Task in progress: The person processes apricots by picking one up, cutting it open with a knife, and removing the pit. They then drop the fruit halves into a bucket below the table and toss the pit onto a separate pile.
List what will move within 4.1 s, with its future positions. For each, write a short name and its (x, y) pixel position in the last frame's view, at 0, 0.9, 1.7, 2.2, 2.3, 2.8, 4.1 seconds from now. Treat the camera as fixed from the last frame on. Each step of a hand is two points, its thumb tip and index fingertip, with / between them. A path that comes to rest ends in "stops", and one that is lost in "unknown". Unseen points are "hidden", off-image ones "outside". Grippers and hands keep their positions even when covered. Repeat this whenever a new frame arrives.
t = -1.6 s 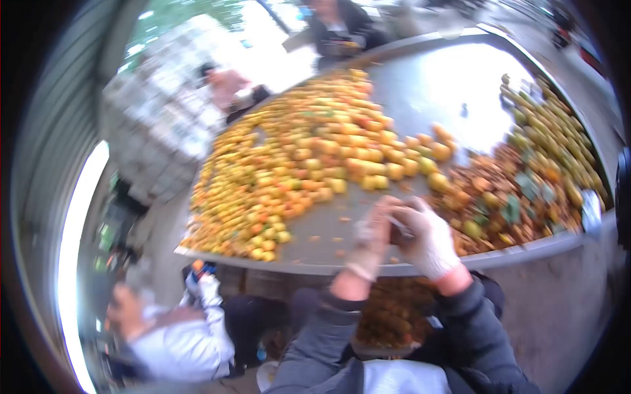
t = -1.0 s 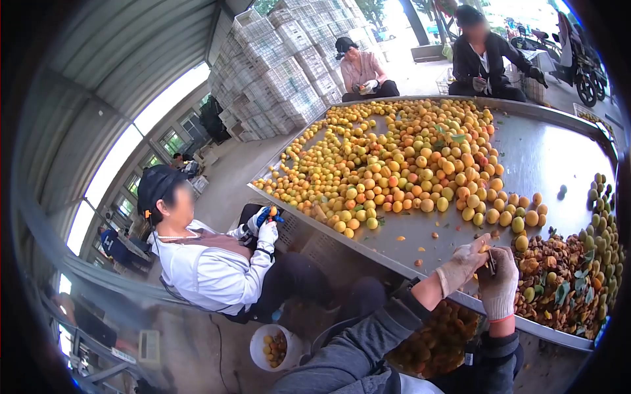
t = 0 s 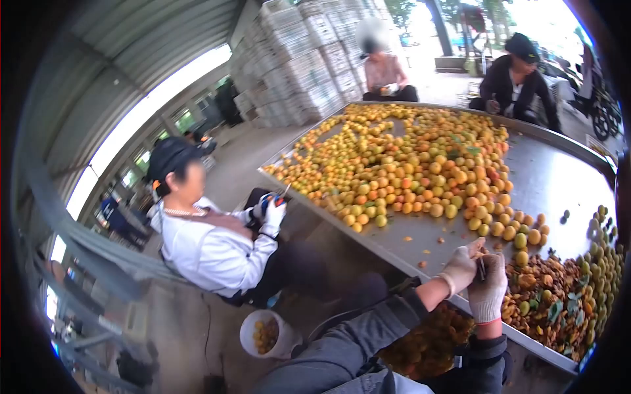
curved knife with red handle: (481, 268) (520, 269) (549, 281) (560, 288) (549, 285) (573, 302) (559, 285)
cut yellow apricot: (479, 250) (468, 261) (478, 268) (476, 280) (464, 302) hidden hidden
yellow-green apricot: (521, 258) (521, 258) (521, 258) (521, 258) (521, 258) (521, 258) (506, 262)
left hand: (480, 256)/(481, 238) (466, 255)/(469, 248) (487, 261)/(488, 250) (478, 294)/(480, 279) (465, 315)/(473, 295) (482, 268)/(478, 254) (503, 265)/(506, 251)
right hand: (478, 267)/(482, 262) (512, 263)/(518, 257) (543, 267)/(540, 273) (553, 274)/(551, 276) (540, 275)/(538, 273) (578, 288)/(577, 280) (558, 271)/(554, 268)

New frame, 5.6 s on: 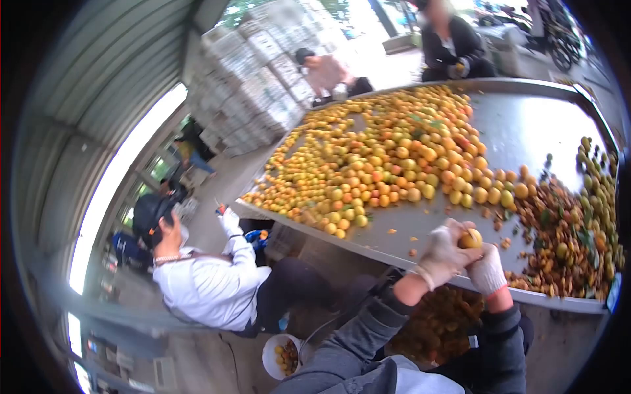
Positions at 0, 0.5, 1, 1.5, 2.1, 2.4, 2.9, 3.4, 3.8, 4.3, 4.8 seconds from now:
curved knife with red handle: hidden (493, 236) (490, 254) (483, 250) (482, 256) (515, 238) (490, 259) (544, 242) (520, 236) (524, 221) (512, 221)
yellow-green apricot: (470, 239) (487, 241) (490, 238) (485, 237) (484, 233) (461, 227) (448, 232) (476, 265) (473, 270) (474, 259) (464, 234)
left hand: (481, 252)/(471, 228) (499, 251)/(491, 222) (499, 256)/(490, 223) (491, 251)/(485, 218) (491, 244)/(486, 218) (471, 236)/(465, 212) (438, 218)/(459, 223) (472, 241)/(483, 256) (475, 245)/(478, 254) (473, 236)/(480, 249) (465, 218)/(470, 225)
right hand: (464, 252)/(460, 253) (474, 244)/(471, 238) (470, 252)/(469, 246) (471, 250)/(470, 245) (467, 265)/(463, 260) (490, 242)/(486, 236) (481, 260)/(476, 252) (531, 229)/(532, 219) (501, 228)/(501, 219) (511, 213)/(512, 205) (500, 220)/(499, 208)

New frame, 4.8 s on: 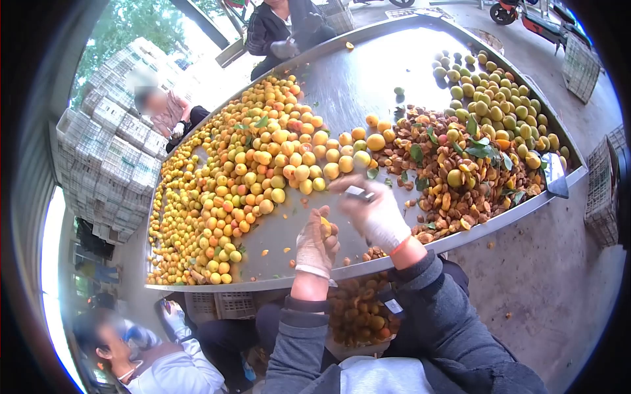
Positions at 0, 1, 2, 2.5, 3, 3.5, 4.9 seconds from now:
curved knife with red handle: (360, 194) (395, 187) (355, 203) (335, 234) (337, 234) (345, 235) (352, 217)
yellow apricot: hidden (304, 186) (318, 192) (311, 218) (314, 217) (329, 222) (317, 232)
left hand: (315, 211)/(327, 213) (310, 189)/(299, 183) (311, 196)/(306, 179) (309, 227)/(296, 198) (311, 223)/(299, 201) (336, 234)/(314, 200) (314, 231)/(311, 213)
right hand: (343, 202)/(336, 189) (379, 187)/(382, 171) (343, 211)/(340, 202) (327, 240)/(321, 232) (331, 239)/(327, 231) (340, 235)/(330, 229) (328, 227)/(327, 219)

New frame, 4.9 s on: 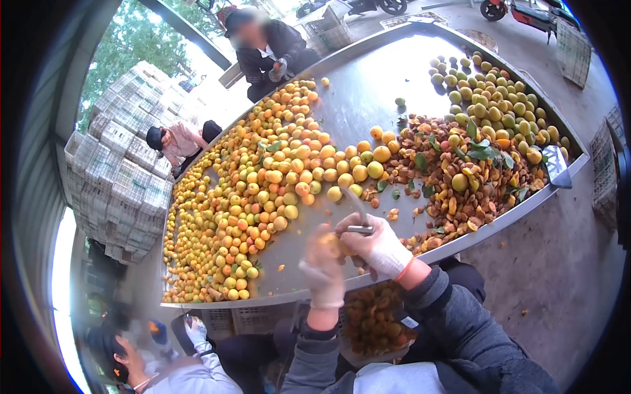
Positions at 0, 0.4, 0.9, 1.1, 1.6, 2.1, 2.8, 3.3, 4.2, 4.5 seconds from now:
curved knife with red handle: (362, 228) (372, 238) (393, 227) (391, 213) (382, 212) (339, 252) (420, 192) (403, 199) (353, 247) (355, 250)
yellow apricot: (330, 243) (318, 256) (355, 261) (357, 265) (346, 269) hidden hidden hidden hidden hidden
yellow apricot: (334, 194) (334, 194) (334, 194) (334, 194) (334, 194) (334, 194) (334, 194) (340, 192) (335, 236) (336, 237)
left hand: (327, 243)/(323, 226) (297, 246)/(315, 237) (343, 249)/(356, 246) (342, 249)/(354, 248) (343, 253)/(350, 244) (321, 233)/(331, 226) (339, 246)/(341, 236) (343, 198)/(337, 191) (339, 241)/(328, 221) (349, 241)/(330, 218)
right hand: (340, 238)/(338, 230) (359, 252)/(351, 244) (365, 221)/(358, 210) (367, 212)/(359, 203) (368, 202)/(366, 193) (340, 257)/(333, 245) (401, 193)/(401, 187) (388, 203)/(387, 196) (349, 252)/(346, 247) (345, 250)/(344, 250)

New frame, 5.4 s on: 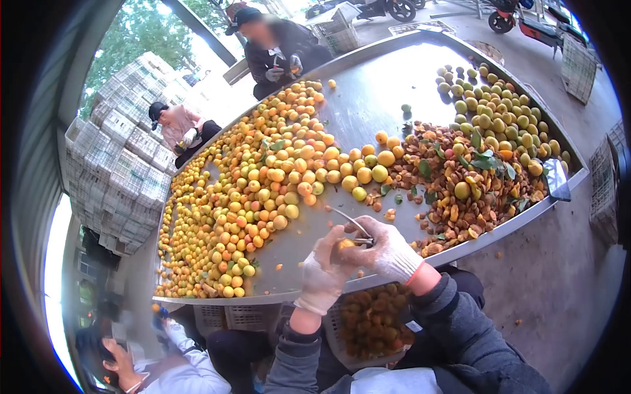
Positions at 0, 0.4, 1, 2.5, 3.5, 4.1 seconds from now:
curved knife with red handle: (364, 237) (365, 236) (387, 223) (393, 228) (375, 228) (425, 197)
yellow apricot: (344, 246) (339, 251) (331, 257) (360, 262) (337, 245) hidden
left hand: (352, 257)/(336, 230) (349, 254)/(339, 237) (319, 252)/(324, 236) (352, 254)/(354, 245) (330, 239)/(337, 233) (299, 210)/(303, 213)
right hand: (350, 248)/(350, 231) (344, 250)/(347, 240) (364, 234)/(359, 227) (370, 217)/(367, 207) (368, 232)/(368, 222) (404, 197)/(402, 187)

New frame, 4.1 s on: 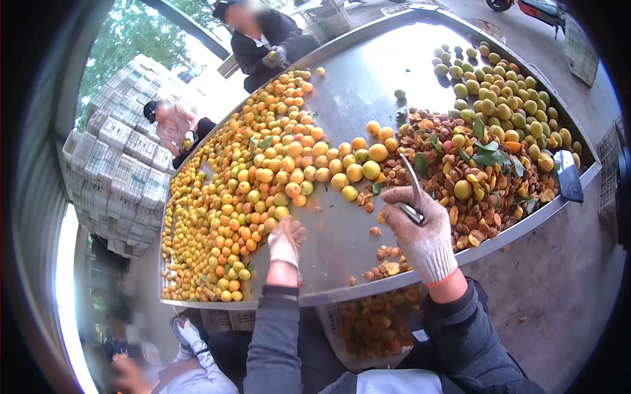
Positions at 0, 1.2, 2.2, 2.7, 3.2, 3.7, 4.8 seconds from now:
curved knife with red handle: (413, 210) (331, 268) (334, 269) (330, 281) (328, 272) (338, 255) (373, 251)
orange apricot: (293, 189) (303, 251) (316, 261) (309, 270) (296, 260) hidden (342, 288)
left hand: (286, 215)/(292, 216) (301, 266)/(296, 232) (334, 271)/(314, 242) (324, 276)/(302, 250) (312, 268)/(299, 243) (330, 273)/(313, 253) (325, 272)/(342, 270)
right hand: (388, 211)/(386, 199) (323, 275)/(320, 264) (319, 282)/(315, 278) (320, 279)/(315, 274) (326, 287)/(323, 285) (312, 266)/(316, 258) (344, 246)/(337, 235)

